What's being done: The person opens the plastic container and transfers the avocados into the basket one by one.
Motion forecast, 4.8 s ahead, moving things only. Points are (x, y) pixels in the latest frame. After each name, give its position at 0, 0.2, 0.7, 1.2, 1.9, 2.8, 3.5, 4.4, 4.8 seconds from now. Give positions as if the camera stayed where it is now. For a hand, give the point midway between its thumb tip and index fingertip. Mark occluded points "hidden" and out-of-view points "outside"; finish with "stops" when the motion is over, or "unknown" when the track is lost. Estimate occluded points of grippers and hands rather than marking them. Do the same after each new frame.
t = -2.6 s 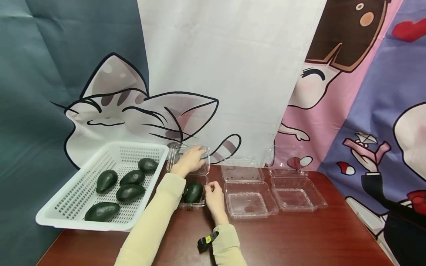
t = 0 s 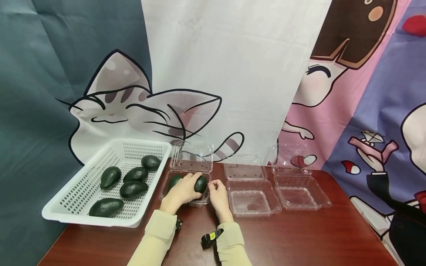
dark green avocado: (199, 185) (199, 183) (197, 176) (166, 162) (122, 161) (129, 162) stops
left hand: (201, 185) (200, 183) (197, 175) (166, 161) (122, 160) (122, 160) (125, 157) (169, 154) (184, 167)

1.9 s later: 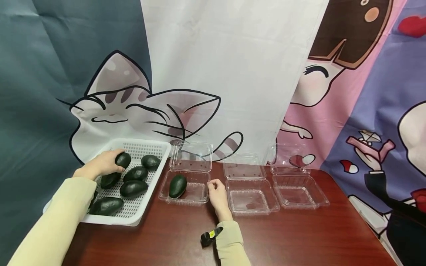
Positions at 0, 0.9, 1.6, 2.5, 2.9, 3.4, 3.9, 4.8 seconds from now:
dark green avocado: (178, 186) (178, 186) (178, 186) (178, 186) (178, 186) (177, 188) (181, 186) (186, 183)
left hand: (123, 160) (122, 159) (125, 157) (169, 154) (183, 167) (186, 174) (185, 180) (191, 182)

